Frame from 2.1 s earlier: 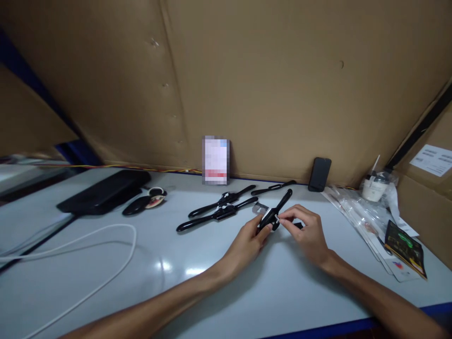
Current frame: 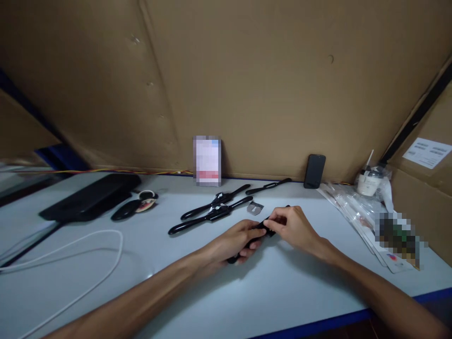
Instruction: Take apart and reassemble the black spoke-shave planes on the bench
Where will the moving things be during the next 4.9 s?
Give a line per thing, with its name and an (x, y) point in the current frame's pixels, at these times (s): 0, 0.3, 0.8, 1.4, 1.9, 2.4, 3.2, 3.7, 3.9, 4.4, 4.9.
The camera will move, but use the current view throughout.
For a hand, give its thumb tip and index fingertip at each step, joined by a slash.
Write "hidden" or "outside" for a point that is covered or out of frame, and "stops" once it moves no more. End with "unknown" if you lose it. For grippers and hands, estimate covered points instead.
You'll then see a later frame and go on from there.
left hand: (276, 232)/(265, 234) (273, 234)/(263, 235) (273, 237)/(262, 238) stops
right hand: (267, 224)/(267, 230) (267, 227)/(274, 231) (270, 230)/(275, 234) (268, 229)/(281, 239) (270, 235)/(280, 239) (273, 237)/(276, 237) (271, 226)/(280, 241) (269, 229)/(280, 245) (270, 227)/(282, 244) (271, 234)/(270, 220) (271, 246)/(275, 231)

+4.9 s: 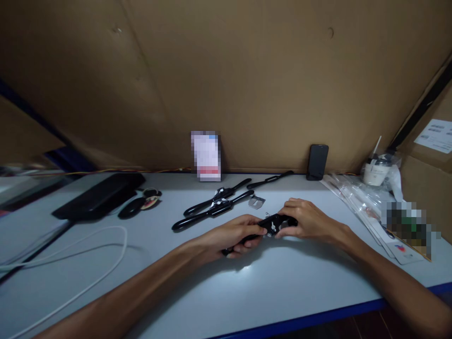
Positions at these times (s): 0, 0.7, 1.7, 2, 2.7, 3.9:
left hand: (275, 233)/(267, 235) (276, 228)/(263, 240) (269, 225)/(264, 241) (269, 226)/(262, 242) (274, 233)/(253, 241) (275, 231)/(252, 240)
right hand: (274, 239)/(278, 224) (274, 230)/(282, 215) (270, 236)/(271, 211) (270, 236)/(273, 218) unknown

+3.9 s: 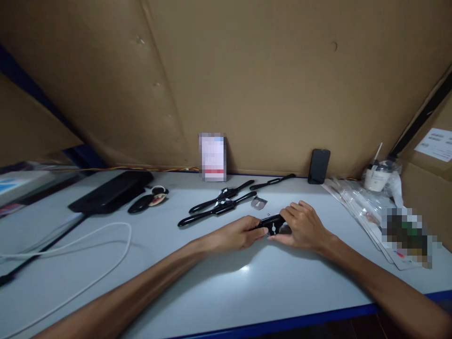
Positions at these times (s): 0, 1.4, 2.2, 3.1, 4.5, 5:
black spokeshave plane: (273, 224) (272, 226) (270, 226) (269, 206) (227, 201) (228, 196)
left hand: (276, 231)/(254, 240) (273, 234)/(253, 240) (274, 234)/(253, 239) (265, 204)/(254, 223) (257, 201)/(260, 187) (280, 189)/(280, 181)
right hand: (266, 236)/(282, 223) (280, 228)/(278, 228) (272, 234)/(273, 230) (305, 184)/(304, 187) (270, 224)/(276, 221) (301, 186)/(300, 190)

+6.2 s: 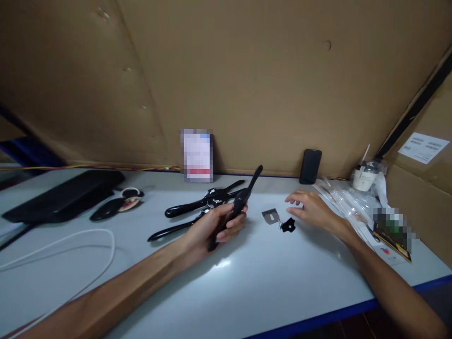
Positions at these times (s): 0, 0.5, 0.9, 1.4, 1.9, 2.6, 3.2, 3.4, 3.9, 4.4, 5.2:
black spokeshave plane: (241, 201) (255, 211) (258, 215) (259, 215) (269, 240) (261, 214) (261, 216) (265, 221) (260, 212) (258, 212) (265, 230)
slotted steel blade: (270, 216) (270, 215) (275, 215) (284, 193) (264, 226) (260, 216) (262, 218) (266, 223) (257, 215) (254, 210) hidden
small black cap iron: (288, 225) (288, 225) (288, 225) (288, 225) (288, 225) (288, 225) (291, 237) (277, 216) (266, 215) (261, 216) (267, 234)
left hand: (243, 205)/(244, 212) (261, 219)/(252, 224) (264, 225)/(253, 230) (264, 222)/(255, 230) (267, 246)/(254, 253) (262, 217)/(255, 232) (266, 221)/(256, 234) (267, 225)/(257, 237) (263, 218)/(255, 232) (260, 217)/(249, 235) (268, 235)/(258, 245)
right hand: (290, 208)/(285, 204) (272, 222)/(267, 212) (275, 223)/(277, 211) (286, 192)/(285, 195) (268, 221)/(257, 224) (299, 198)/(296, 201) (290, 235)/(297, 231) (279, 217)/(278, 214) (268, 211)/(274, 212) (260, 216)/(268, 227) (273, 226)/(273, 230)

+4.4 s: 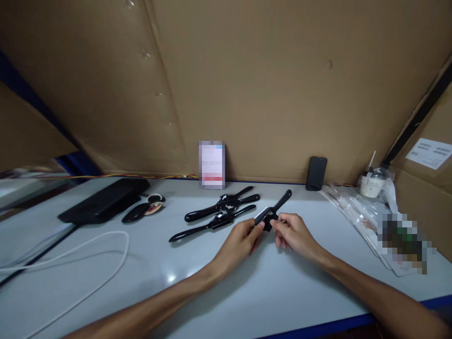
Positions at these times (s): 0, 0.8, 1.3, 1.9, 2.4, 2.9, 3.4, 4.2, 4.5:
black spokeshave plane: (267, 217) (273, 234) (275, 231) (272, 232) (271, 231) (271, 232) (271, 229) (269, 222) (268, 223)
small black cap iron: (270, 221) (275, 238) (277, 235) (274, 235) (274, 235) (274, 236) (274, 233) (272, 226) (271, 228)
small silver screw: (294, 225) (294, 225) (294, 225) (294, 225) (294, 225) (294, 225) (294, 225) (294, 230) (276, 223)
left hand: (269, 222)/(259, 239) (276, 239)/(267, 249) (277, 237)/(263, 249) (276, 237)/(264, 249) (276, 240)/(263, 251) (276, 242)/(258, 250) (277, 238)/(257, 247) (276, 231)/(256, 242) (276, 231)/(258, 243)
right hand: (268, 221)/(276, 232) (281, 231)/(281, 234) (273, 248)/(267, 223) (270, 245)/(270, 229) (278, 242)/(271, 228) (278, 241)/(272, 229) (289, 225)/(280, 204) (295, 235)/(295, 235) (278, 226)/(269, 224)

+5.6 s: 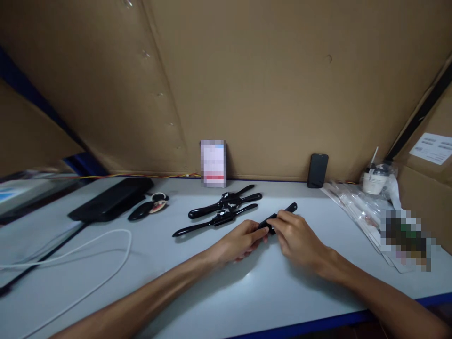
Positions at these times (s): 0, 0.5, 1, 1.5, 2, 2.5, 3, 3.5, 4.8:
black spokeshave plane: (270, 224) (267, 231) (268, 233) (269, 232) (270, 234) (271, 233) (271, 235) (271, 230) (266, 235)
small black cap iron: (271, 229) (270, 235) (270, 239) (271, 237) (272, 238) (273, 238) (274, 242) (273, 234) (269, 240)
small silver screw: hidden (272, 232) (272, 233) (272, 235) (273, 236) (273, 235) (274, 242) (272, 233) hidden
left hand: (278, 227)/(263, 240) (276, 232)/(264, 247) (277, 233)/(265, 248) (276, 234)/(265, 249) (275, 234)/(264, 250) (276, 237)/(264, 251) (277, 240)/(264, 253) (275, 235)/(261, 249) (277, 240)/(258, 250)
right hand: (278, 231)/(265, 231) (274, 236)/(265, 234) (272, 231)/(268, 236) (269, 236)/(273, 238) (275, 236)/(272, 236) (277, 239)/(270, 234) (269, 237)/(278, 234) (270, 241)/(280, 230) (269, 231)/(265, 240)

